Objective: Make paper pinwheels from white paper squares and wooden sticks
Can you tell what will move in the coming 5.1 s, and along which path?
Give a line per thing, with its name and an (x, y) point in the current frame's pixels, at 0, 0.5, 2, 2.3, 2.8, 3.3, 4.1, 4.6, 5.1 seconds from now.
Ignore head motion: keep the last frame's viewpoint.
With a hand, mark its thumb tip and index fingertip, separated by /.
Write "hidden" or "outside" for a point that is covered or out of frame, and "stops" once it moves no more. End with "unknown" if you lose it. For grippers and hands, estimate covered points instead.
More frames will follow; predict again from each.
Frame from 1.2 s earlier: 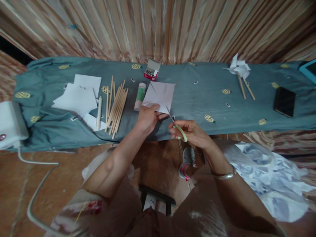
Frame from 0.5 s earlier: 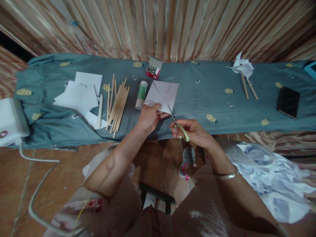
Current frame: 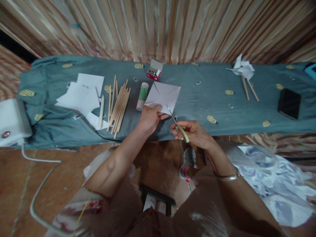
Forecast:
white paper square with diagonal cuts: (163, 97) (163, 98) (164, 100) (167, 101) (166, 101) (166, 100) (164, 103) (168, 106) (168, 106)
green-handled scissors: (177, 124) (177, 124) (178, 124) (179, 124) (179, 124) (179, 125) (197, 123) (202, 110) (204, 105)
left hand: (164, 107)/(162, 105) (164, 107)/(162, 103) (166, 109)/(165, 109) (167, 111)/(169, 109) (166, 110)/(167, 108) (165, 110)/(168, 107) (168, 108)/(168, 106) (177, 118)/(179, 120) (164, 111)/(171, 109)
right hand: (170, 135)/(173, 134) (171, 135)/(173, 133) (171, 134)/(172, 131) (172, 134)/(173, 131) (172, 134)/(172, 132) (172, 134)/(174, 130) (189, 132)/(193, 126) (202, 116)/(208, 113) (205, 110)/(206, 109)

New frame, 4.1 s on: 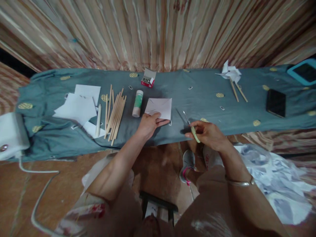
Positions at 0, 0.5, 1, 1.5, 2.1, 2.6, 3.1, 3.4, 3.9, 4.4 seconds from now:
green-handled scissors: (191, 126) (196, 113) (197, 109) stops
left hand: (163, 114)/(162, 112) (171, 122)/(173, 124) (159, 117)/(165, 115) (161, 119)/(166, 116) (161, 120)/(165, 116) (161, 120)/(167, 116) (161, 120)/(167, 116) (160, 120)/(166, 112) (158, 120)/(162, 117) (158, 121)/(160, 120)
right hand: (184, 135)/(188, 130) (195, 119)/(201, 116) (198, 113)/(200, 112) (175, 112)/(170, 110) (178, 117)/(171, 114) (178, 123)/(167, 118) (180, 125)/(173, 125) (177, 118)/(169, 112) (168, 117)/(161, 111) (168, 117)/(161, 111)

